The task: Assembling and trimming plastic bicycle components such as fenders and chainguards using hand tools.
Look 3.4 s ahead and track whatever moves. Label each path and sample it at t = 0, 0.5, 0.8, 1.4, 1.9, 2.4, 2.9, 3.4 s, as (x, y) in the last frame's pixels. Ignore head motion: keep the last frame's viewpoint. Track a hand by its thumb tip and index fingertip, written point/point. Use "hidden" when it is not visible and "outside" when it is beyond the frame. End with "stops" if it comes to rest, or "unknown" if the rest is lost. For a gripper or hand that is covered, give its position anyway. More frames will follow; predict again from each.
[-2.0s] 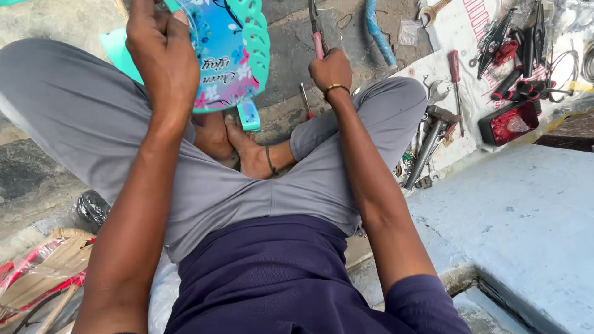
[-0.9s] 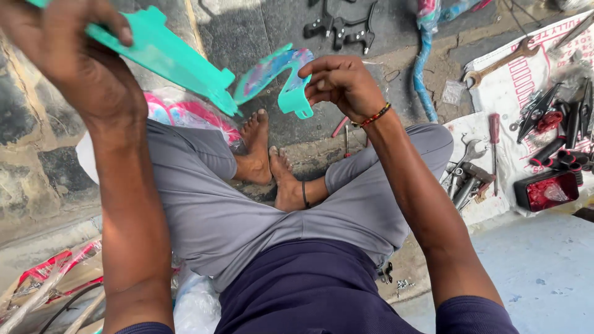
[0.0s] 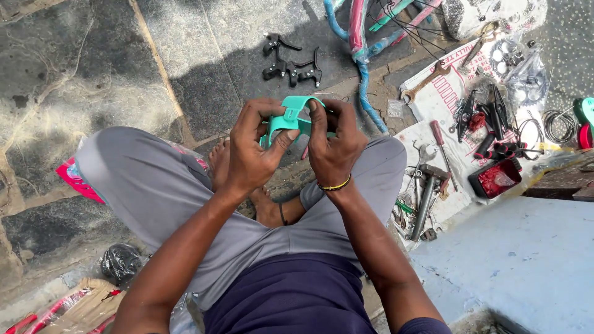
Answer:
teal floral chainguard half with scalloped edge: (277, 130) (281, 117) (278, 144) (287, 172) (293, 171) (275, 134) (285, 156) (284, 158)
curved teal floral chainguard half: (303, 108) (307, 129) (298, 111) (314, 164) (318, 163) (287, 120) (296, 143) (295, 131)
left hand: (296, 130)/(283, 110) (304, 109)/(297, 99) (270, 89)/(282, 71) (300, 162)/(312, 100) (295, 137)/(283, 132) (280, 98)/(266, 101) (272, 103)/(265, 112) (286, 116)/(280, 121)
right hand: (314, 104)/(322, 102) (310, 133)/(317, 117) (305, 108)/(311, 73) (324, 126)/(308, 113) (327, 125)/(311, 120) outside (348, 150)/(346, 133) (304, 128)/(302, 111)

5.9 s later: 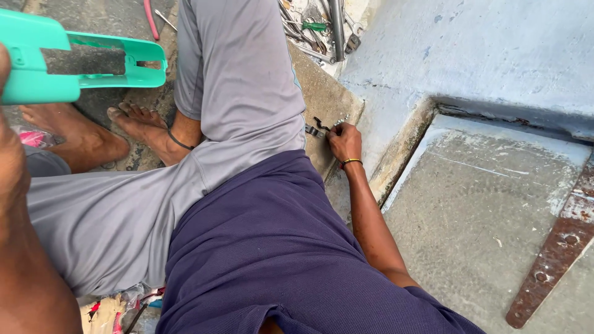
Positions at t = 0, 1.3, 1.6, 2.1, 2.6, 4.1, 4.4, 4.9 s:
teal floral chainguard half with scalloped edge: (88, 82) outside outside outside outside (15, 135) (22, 139) (22, 140)
curved teal floral chainguard half: (93, 42) (19, 62) (18, 66) (17, 73) (12, 75) outside (12, 112) (13, 112)
red-handled screwdriver: (167, 21) hidden hidden hidden hidden outside (54, 4) (43, 13)
small silver screw: hidden (104, 91) (103, 92) (97, 96) hidden outside outside outside
left hand: (40, 83)/(48, 109) (74, 71)/(88, 104) (84, 76)/(92, 114) (78, 81)/(89, 116) (76, 81)/(94, 111) outside outside outside
right hand: (328, 133)/(332, 134) (106, 94)/(97, 56) (107, 96)/(94, 53) (107, 100)/(100, 89) (103, 97)/(99, 87) outside outside outside

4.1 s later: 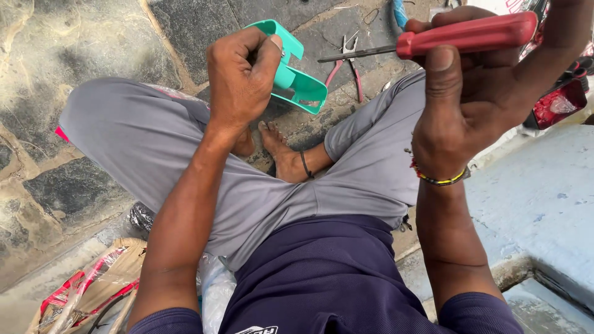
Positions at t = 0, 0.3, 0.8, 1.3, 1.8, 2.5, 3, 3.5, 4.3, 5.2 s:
red-handled screwdriver: (427, 44) (390, 56) (378, 56) (368, 57) (363, 65) (369, 59) (371, 62) (356, 67) (343, 55) (349, 64)
left hand: (274, 38)/(263, 65) (279, 47)/(268, 74) (278, 47)/(266, 75) (279, 47)/(267, 75) (278, 41)/(264, 66) (281, 38)/(266, 63) (284, 41)/(266, 67) (276, 37)/(280, 46) (269, 27)/(272, 43) (265, 23)/(268, 39)
right hand: (432, 48)/(530, 7) (394, 59)/(466, 31) (383, 57)/(449, 29) (362, 64)/(443, 12) (350, 65)/(463, 5) (365, 64)/(471, 2) (357, 61)/(453, 6) (353, 72)/(434, 12) (343, 66)/(412, 10) (341, 58)/(378, 64)

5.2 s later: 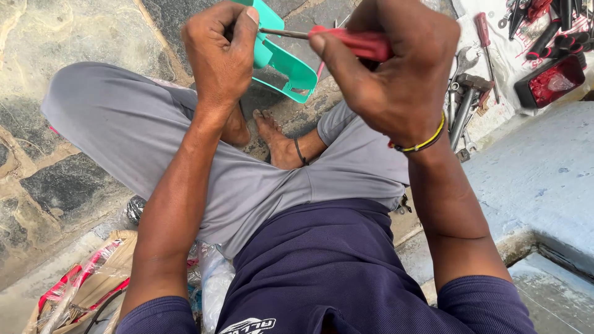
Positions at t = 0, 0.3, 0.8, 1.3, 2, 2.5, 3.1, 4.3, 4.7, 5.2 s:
teal floral chainguard half with scalloped edge: (268, 84) (263, 81) (329, 30) (287, 15) (276, 75) (285, 83) (293, 84) (296, 90) (317, 101) (318, 102)
curved teal floral chainguard half: (286, 63) (278, 64) (338, 0) (315, 3) (306, 69) (307, 74) (318, 77) (316, 67) (332, 73) (332, 71)
red-handled screwdriver: (332, 39) (430, 55) (375, 65) (339, 54) (330, 15) (316, 20) (316, 23) (442, 198) (437, 196) (442, 198)
left hand: (248, 8)/(253, 25) (234, 4)/(240, 22) (305, 158)/(304, 148) (257, 18)/outside (272, 45)/(267, 21) (271, 41)/(272, 37) (280, 37)/(280, 40) (252, 79)/(262, 67) (284, 90)/(293, 87) (285, 91)/(292, 88)
right hand: (323, 34)/(361, 36) (401, 75)/(416, 39) (413, 27)/(379, 33) (322, 72)/(344, 32) (304, 25)/(300, 26) (289, 44)/(294, 35) (297, 41)/(292, 28) (432, 206)/(434, 206) (433, 208)/(432, 210) (435, 211)/(433, 208)

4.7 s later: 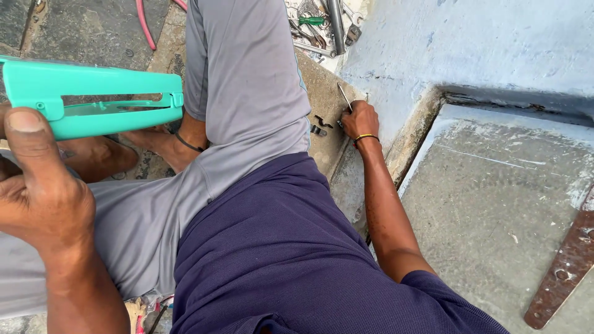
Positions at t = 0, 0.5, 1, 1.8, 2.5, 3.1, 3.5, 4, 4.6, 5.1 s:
teal floral chainguard half with scalloped edge: (107, 122) (106, 123) (109, 120) (130, 133) (129, 135) outside outside outside (123, 136) (126, 138)
curved teal floral chainguard half: (93, 80) (87, 80) (91, 78) (94, 95) (56, 88) (53, 90) (46, 91) stops
red-handled screwdriver: (347, 102) (351, 102) (343, 104) (246, 80) (144, 89) (135, 120) (143, 122) (143, 120) (149, 111) (125, 117)
left hand: (38, 144)/(61, 127) (36, 147)/(58, 130) (36, 121)/(53, 117) (88, 115)/(97, 124) (97, 117)/(108, 122) (97, 117)/(102, 119) (99, 117)/(107, 122) (99, 115)/(110, 119) (98, 118)/(106, 120) (102, 119)/(102, 119)
right hand: (350, 116)/(351, 118) (352, 118)/(350, 116) (347, 120)/(345, 117) (217, 90)/(218, 85) (111, 114)/(114, 108) (126, 117)/(114, 106) (130, 115)/(118, 106) (126, 115)/(127, 102) (128, 114)/(128, 108) (129, 116)/(107, 107)

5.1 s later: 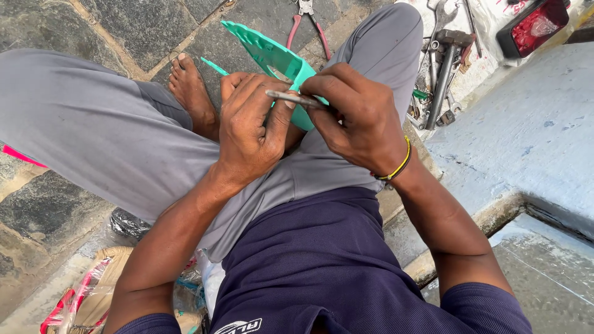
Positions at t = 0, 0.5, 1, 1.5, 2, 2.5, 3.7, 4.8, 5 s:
teal floral chainguard half with scalloped edge: (301, 118) (302, 118) (299, 117) (299, 121) (300, 125) (211, 76) (283, 117) stops
curved teal floral chainguard half: (275, 56) (274, 55) (274, 57) (273, 59) (273, 59) (274, 63) (253, 65) (258, 62) (259, 62)
red-handled screwdriver: (311, 102) (330, 69) (328, 85) (328, 100) (338, 95) (315, 121) (398, 91) (367, 100) (367, 99)
small silver screw: hidden (298, 66) (304, 83) (301, 100) (302, 101) (303, 101) (270, 88) stops
left hand: (296, 96)/(292, 95) (299, 99)/(289, 100) (287, 92)/(283, 93) (294, 99)/(289, 99) (297, 101)/(292, 104) (298, 100)/(292, 106) (263, 88)/(257, 95) (270, 89)/(264, 94) (267, 87)/(263, 92)
right hand: (312, 102)/(307, 89) (304, 70)/(313, 66) (310, 85)/(317, 79) (306, 105)/(309, 96) (308, 105)/(321, 101) (304, 108)/(311, 98) (422, 116)/(458, 101) (372, 110)/(480, 54) (379, 112)/(469, 64)

